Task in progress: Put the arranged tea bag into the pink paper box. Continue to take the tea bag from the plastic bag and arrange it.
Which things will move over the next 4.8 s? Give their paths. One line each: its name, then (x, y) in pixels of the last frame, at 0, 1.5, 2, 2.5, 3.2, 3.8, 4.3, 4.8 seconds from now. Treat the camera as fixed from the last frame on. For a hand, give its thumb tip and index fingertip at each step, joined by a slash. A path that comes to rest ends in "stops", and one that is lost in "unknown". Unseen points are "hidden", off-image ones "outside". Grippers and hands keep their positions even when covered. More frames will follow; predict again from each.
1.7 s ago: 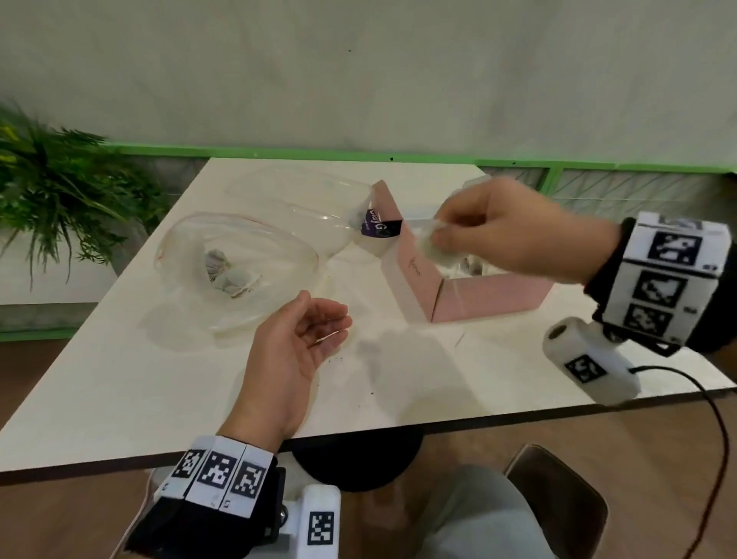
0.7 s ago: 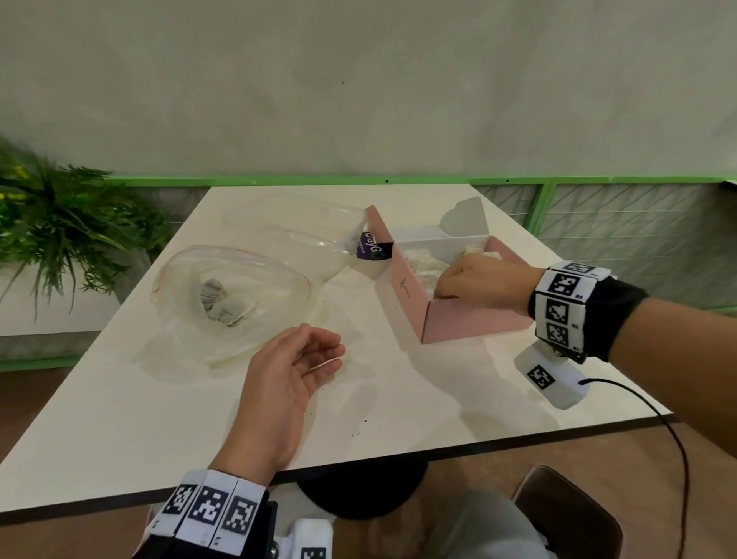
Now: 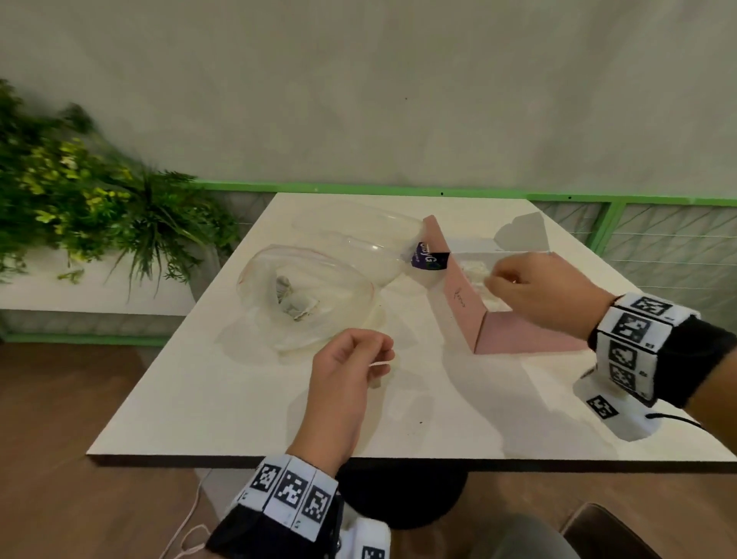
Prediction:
clear plastic zip bag: (309, 296) (272, 321) (279, 325) (300, 324) (305, 313) (300, 303) (284, 304) (284, 304)
bunch of white tea bags with strings: (295, 299) hidden hidden (282, 333) (310, 263) (352, 251) (404, 307) (390, 354)
left hand: (371, 342)/(387, 346) (262, 331)/(251, 316) (262, 328)/(262, 335) (256, 332)/(251, 336) (268, 331)/(258, 333) (281, 326)/(253, 315) (410, 390)/(357, 311) (377, 356)/(387, 352)
right hand: (490, 279)/(508, 302) (273, 346)/(270, 323) (289, 336)/(293, 330) (277, 338)/(278, 341) (278, 274)/(281, 262) (312, 206)/(308, 215) (365, 265)/(367, 271) (400, 310)/(390, 320)

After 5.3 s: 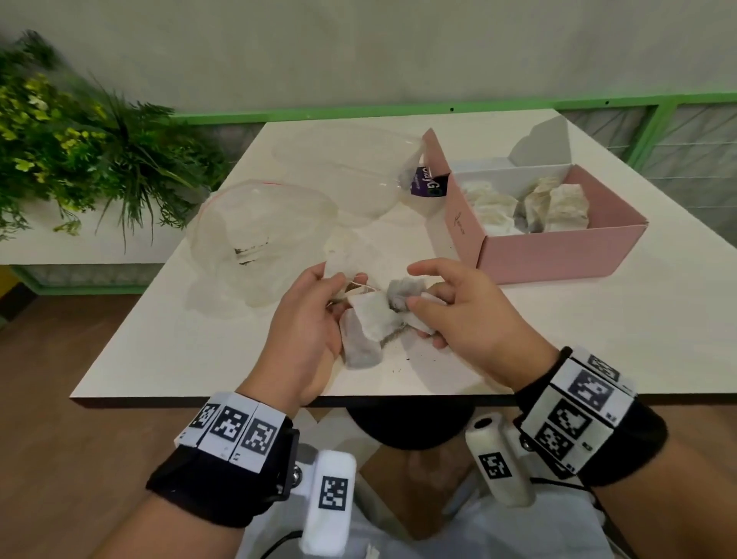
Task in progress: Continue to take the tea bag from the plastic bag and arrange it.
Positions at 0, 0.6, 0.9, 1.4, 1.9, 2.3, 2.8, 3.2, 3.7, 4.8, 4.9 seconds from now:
bunch of white tea bags with strings: (380, 315) (382, 308) (390, 308) (389, 311) (381, 314) (398, 294) (419, 278) (432, 211) (464, 103) (380, 284) (384, 286)
single white tea bag: hidden hidden hidden hidden hidden (369, 335) (369, 322) (365, 308) (358, 301) hidden hidden
left hand: (341, 281)/(352, 273) (352, 271)/(365, 284) (365, 288)/(355, 267) (370, 284)/(387, 288) (371, 283)/(385, 281) (332, 283)/(333, 273) (382, 316)/(365, 327) (362, 302)/(358, 309) (355, 301)/(354, 312) (376, 298)/(381, 293) (383, 298)/(380, 277)
right hand: (412, 297)/(407, 272) (435, 295)/(438, 281) (426, 299)/(430, 262) (393, 300)/(409, 251) (387, 288)/(383, 284) (417, 277)/(414, 278) (431, 266)/(431, 268) (447, 199)/(445, 182) (482, 86)/(482, 80) (382, 276)/(380, 268) (387, 282)/(377, 291)

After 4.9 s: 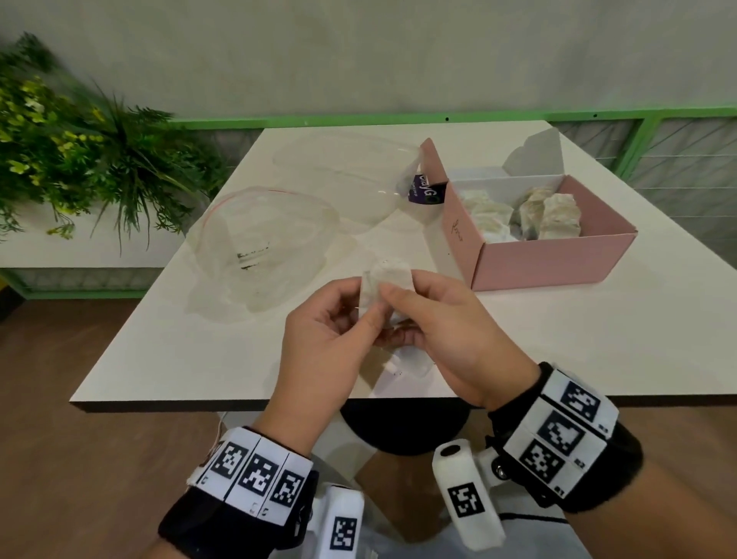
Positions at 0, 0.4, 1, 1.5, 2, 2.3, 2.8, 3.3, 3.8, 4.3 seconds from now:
bunch of white tea bags with strings: (386, 290) (492, 257) (487, 286) (453, 261) (405, 284) (411, 281) (444, 268) (445, 208) (469, 234) (400, 257)
single white tea bag: hidden (395, 306) (400, 283) (373, 283) hidden hidden hidden hidden hidden hidden
left hand: (385, 302)/(382, 282) (403, 311)/(428, 295) (391, 270)/(394, 280) (371, 294)/(376, 279) (383, 293)/(400, 291) (390, 304)/(394, 289) (367, 297)/(368, 282) (387, 329)/(400, 295) (360, 284)/(367, 289) (370, 276)/(386, 265)
right hand: (389, 287)/(378, 296) (490, 255)/(478, 251) (481, 284)/(473, 276) (453, 256)/(440, 249) (407, 271)/(397, 282) (409, 273)/(389, 272) (438, 270)/(427, 267) (443, 208)/(430, 188) (468, 228)/(461, 223) (408, 249)/(390, 247)

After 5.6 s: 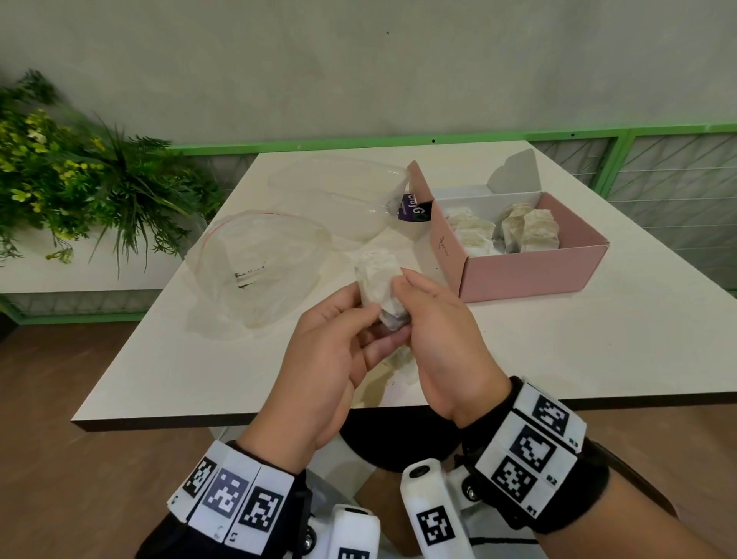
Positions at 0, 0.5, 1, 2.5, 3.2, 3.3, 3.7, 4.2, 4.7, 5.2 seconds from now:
bunch of white tea bags with strings: (381, 287) (379, 291) (374, 281) (361, 305) (374, 303) (373, 301) (376, 307) (384, 315) (369, 312) (424, 295)
left hand: (378, 306)/(396, 276) (364, 306)/(390, 285) (366, 296)/(374, 259) (337, 285)/(363, 286) (367, 294)/(394, 287) (365, 293)/(391, 287) (363, 298)/(388, 292) (374, 305)/(397, 302) (364, 306)/(377, 295) (343, 317)/(340, 293)
right hand: (394, 282)/(369, 283) (390, 290)/(363, 295) (385, 284)/(364, 295) (374, 306)/(384, 299) (382, 288)/(379, 269) (384, 281)/(381, 263) (383, 285)/(375, 273) (388, 289)/(377, 277) (378, 307)/(368, 288) (427, 293)/(423, 294)

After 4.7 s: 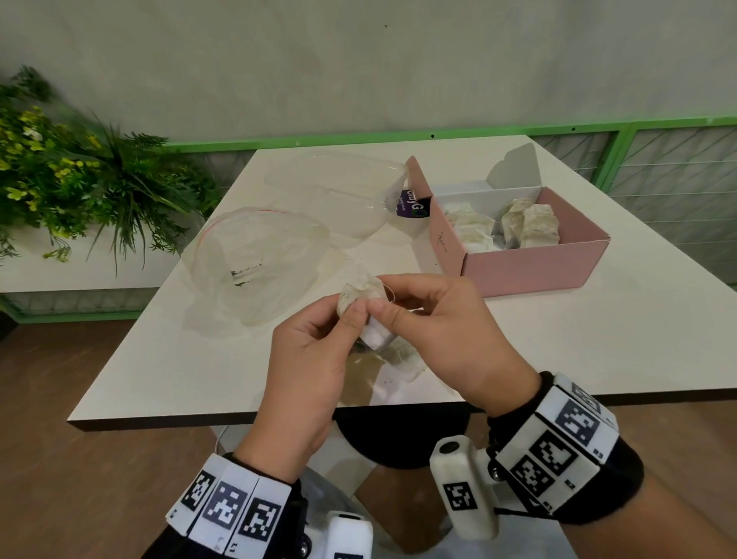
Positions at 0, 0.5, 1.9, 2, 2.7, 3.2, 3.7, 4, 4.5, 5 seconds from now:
bunch of white tea bags with strings: (366, 310) (422, 292) (397, 324) (399, 324) (406, 327) (417, 318) (403, 326) (401, 327) (441, 302) (460, 296)
left hand: (361, 304)/(374, 293) (340, 315)/(337, 290) (374, 326)/(374, 297) (388, 335)/(390, 308) (381, 322)/(387, 318) (373, 313)/(383, 318) (379, 318)/(393, 313) (391, 322)/(396, 318) (369, 317)/(375, 298) (366, 323)/(370, 320)
right hand: (375, 305)/(365, 286) (425, 290)/(421, 292) (409, 313)/(398, 314) (409, 315)/(398, 315) (412, 316)/(408, 323) (424, 312)/(424, 314) (413, 315)/(405, 317) (409, 317)/(398, 305) (441, 300)/(430, 291) (465, 293)/(457, 288)

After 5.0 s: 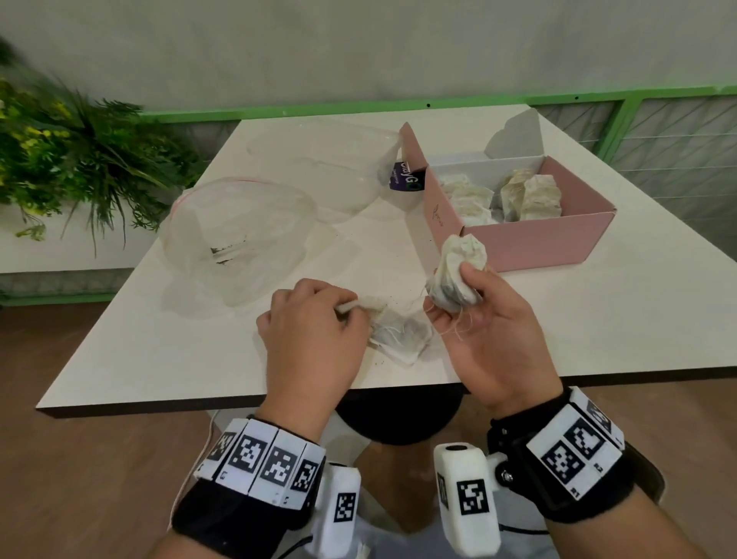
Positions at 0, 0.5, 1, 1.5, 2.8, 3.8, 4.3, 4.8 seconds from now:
bunch of white tea bags with strings: (456, 272) (430, 284) (397, 303) (396, 308) (461, 280) (390, 315) (387, 310) (383, 317)
single white tea bag: (359, 305) (364, 279) hidden hidden hidden hidden hidden hidden
left hand: (355, 301)/(360, 298) (353, 284)/(361, 290) (376, 311)/(380, 303) (370, 315)/(381, 304) (340, 300)/(355, 281) (360, 293)/(382, 297) (367, 307)/(383, 301) (364, 305)/(377, 297)
right hand: (461, 268)/(453, 263) (435, 282)/(420, 276) (407, 298)/(398, 298) (402, 303)/(397, 302) (464, 267)/(458, 270) (397, 305)/(390, 293) (399, 290)/(376, 297) (410, 288)/(401, 281)

